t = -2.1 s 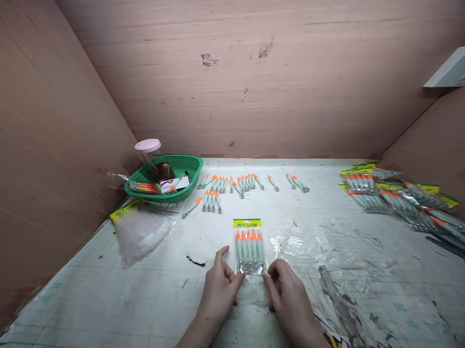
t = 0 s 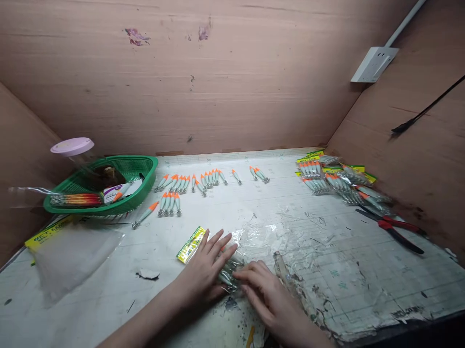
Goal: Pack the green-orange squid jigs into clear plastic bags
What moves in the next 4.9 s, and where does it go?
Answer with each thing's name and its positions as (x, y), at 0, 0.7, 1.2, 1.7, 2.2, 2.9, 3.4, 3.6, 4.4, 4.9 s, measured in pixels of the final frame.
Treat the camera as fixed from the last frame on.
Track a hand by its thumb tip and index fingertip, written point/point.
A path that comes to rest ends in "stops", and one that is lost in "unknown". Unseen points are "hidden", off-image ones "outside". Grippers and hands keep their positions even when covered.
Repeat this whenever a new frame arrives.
clear bag of squid jigs with yellow header: (212, 263) (211, 266) (214, 268) (214, 269) (212, 270) (212, 273) (212, 273) (213, 272) (211, 266) (208, 264)
left hand: (229, 282)/(238, 253) (210, 326)/(222, 331) (200, 317)/(208, 326) (200, 315)/(205, 322) (201, 318)/(203, 324) (203, 319)/(201, 328) (200, 318)/(207, 320) (201, 323)/(211, 325) (206, 323)/(215, 325) (199, 307)/(190, 300)
right hand: (248, 284)/(233, 281) (251, 286)/(251, 292) (231, 328)/(222, 331) (294, 256)/(287, 247) (237, 306)/(232, 316) (275, 274)/(275, 280) (350, 206)/(341, 209) (302, 234)/(302, 233) (215, 286)/(219, 304) (208, 288)/(211, 296)

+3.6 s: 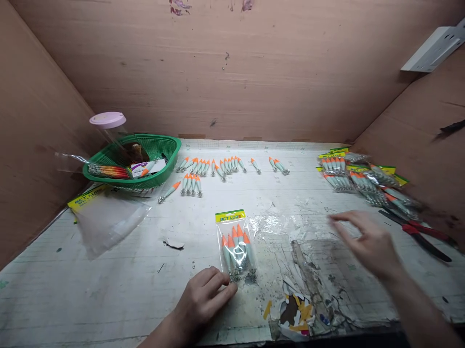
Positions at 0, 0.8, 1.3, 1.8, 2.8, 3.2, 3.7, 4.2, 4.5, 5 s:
clear bag of squid jigs with yellow header: (237, 247) (235, 242) (231, 240) (231, 241) (239, 242) (235, 238) (227, 235) (228, 234) (228, 236) (232, 239)
left hand: (228, 288)/(236, 291) (231, 288)/(239, 291) (222, 276)/(215, 268) (222, 276)/(222, 271) (216, 268)/(211, 255) (216, 262)/(213, 256) (220, 264)/(217, 256) stops
right hand: (330, 223)/(328, 223) (239, 259)/(241, 276) (233, 260)/(234, 268) (231, 256)/(232, 267) (243, 270)/(244, 268) (246, 267)/(248, 271) (235, 255)/(228, 255) (225, 250)/(224, 259) (225, 252)/(224, 260) (225, 256)/(226, 265)

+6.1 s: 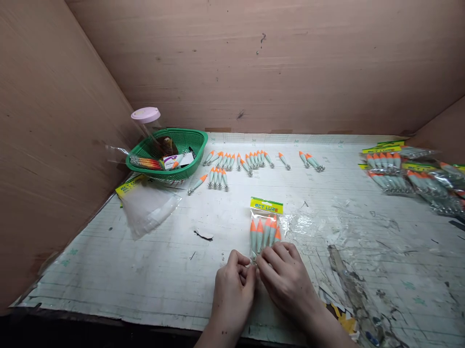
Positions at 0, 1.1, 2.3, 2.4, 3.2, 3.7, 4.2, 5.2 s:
clear bag of squid jigs with yellow header: (264, 234) (265, 237) (266, 231) (262, 230) (254, 232) (255, 232) (258, 233) (270, 239)
left hand: (253, 265)/(250, 271) (250, 280)/(242, 269) (272, 255)/(279, 261) (272, 256)/(280, 263) (274, 256)/(281, 259) (275, 255)/(280, 260) (282, 268)/(290, 271) (261, 270)/(270, 239)
right hand: (261, 261)/(259, 271) (268, 264)/(272, 261) (289, 266)/(285, 272) (291, 265)/(288, 271) (287, 263)/(284, 262) (286, 271)/(279, 266) (293, 264)/(284, 262) (275, 264)/(270, 266)

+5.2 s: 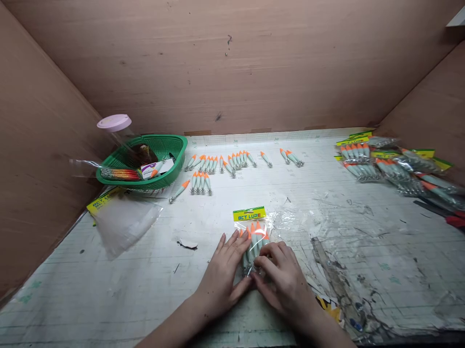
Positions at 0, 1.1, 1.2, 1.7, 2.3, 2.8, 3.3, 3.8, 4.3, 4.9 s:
clear bag of squid jigs with yellow header: (254, 241) (256, 240) (256, 240) (258, 238) (259, 238) (257, 235) (254, 231) stops
left hand: (248, 274)/(253, 240) (239, 275)/(252, 252) (239, 273)/(252, 252) (250, 273)/(266, 243) (263, 270)/(272, 242) (266, 264)/(270, 270) (259, 260)/(272, 241) (262, 255)/(270, 250) (262, 257)/(273, 239) (263, 258)/(273, 237)
right hand: (259, 267)/(255, 269) (258, 268)/(256, 266) (258, 267)/(255, 267) (278, 272)/(270, 268) (280, 270)/(273, 266) (284, 268)/(278, 268) (282, 264)/(279, 268) (282, 264)/(276, 265) stops

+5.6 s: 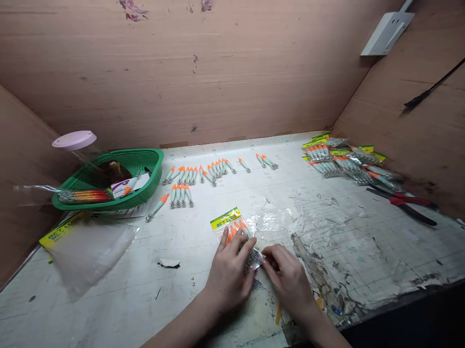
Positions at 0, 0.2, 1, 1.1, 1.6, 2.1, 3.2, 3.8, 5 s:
clear bag of squid jigs with yellow header: (237, 240) (237, 242) (239, 241) (240, 240) (243, 239) (244, 239) (241, 253) (242, 251) (269, 216)
left hand: (247, 269)/(256, 241) (242, 276)/(248, 233) (228, 277)/(221, 250) (227, 279)/(225, 257) (226, 272)/(226, 257) (228, 273)/(230, 262) (231, 306)/(240, 308) (225, 277)/(229, 287) unknown
right hand: (265, 258)/(262, 262) (260, 262)/(255, 262) (243, 265)/(242, 271) (242, 264)/(241, 272) (243, 263)/(236, 264) (237, 259)/(235, 263) (276, 305)/(262, 300) (264, 266)/(264, 276) (301, 219)/(299, 216)

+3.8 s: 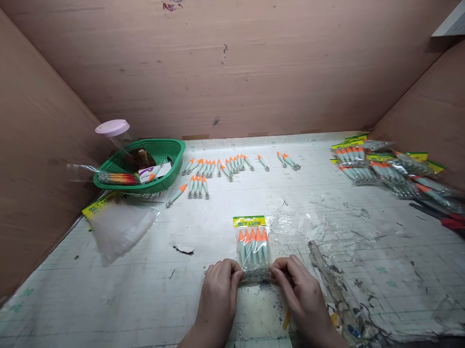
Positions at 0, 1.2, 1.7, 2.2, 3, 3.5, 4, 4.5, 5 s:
clear bag of squid jigs with yellow header: (252, 248) (284, 217) (355, 166) stops
clear plastic bag with yellow header: hidden hidden hidden (195, 213) (203, 211) (203, 221) (212, 225) (220, 221) (182, 213)
green-orange squid jig: (289, 161) (289, 161) (289, 161) (289, 161) (292, 166) (261, 225) (241, 244) (217, 224) (184, 210)
green-orange squid jig: (281, 159) (281, 159) (281, 159) (281, 159) (281, 159) (281, 159) (265, 184) (248, 210) (228, 240)
green-orange squid jig: (293, 162) (293, 162) (293, 162) (293, 162) (295, 167) (260, 201) stops
right hand: (277, 268)/(275, 278) (325, 226)/(322, 223) (353, 184)/(360, 179) (263, 251)/(254, 230) (288, 170)/(288, 166) (276, 241)/(261, 233) (256, 264)/(238, 258) (233, 259)/(212, 240) (218, 256)/(212, 255)

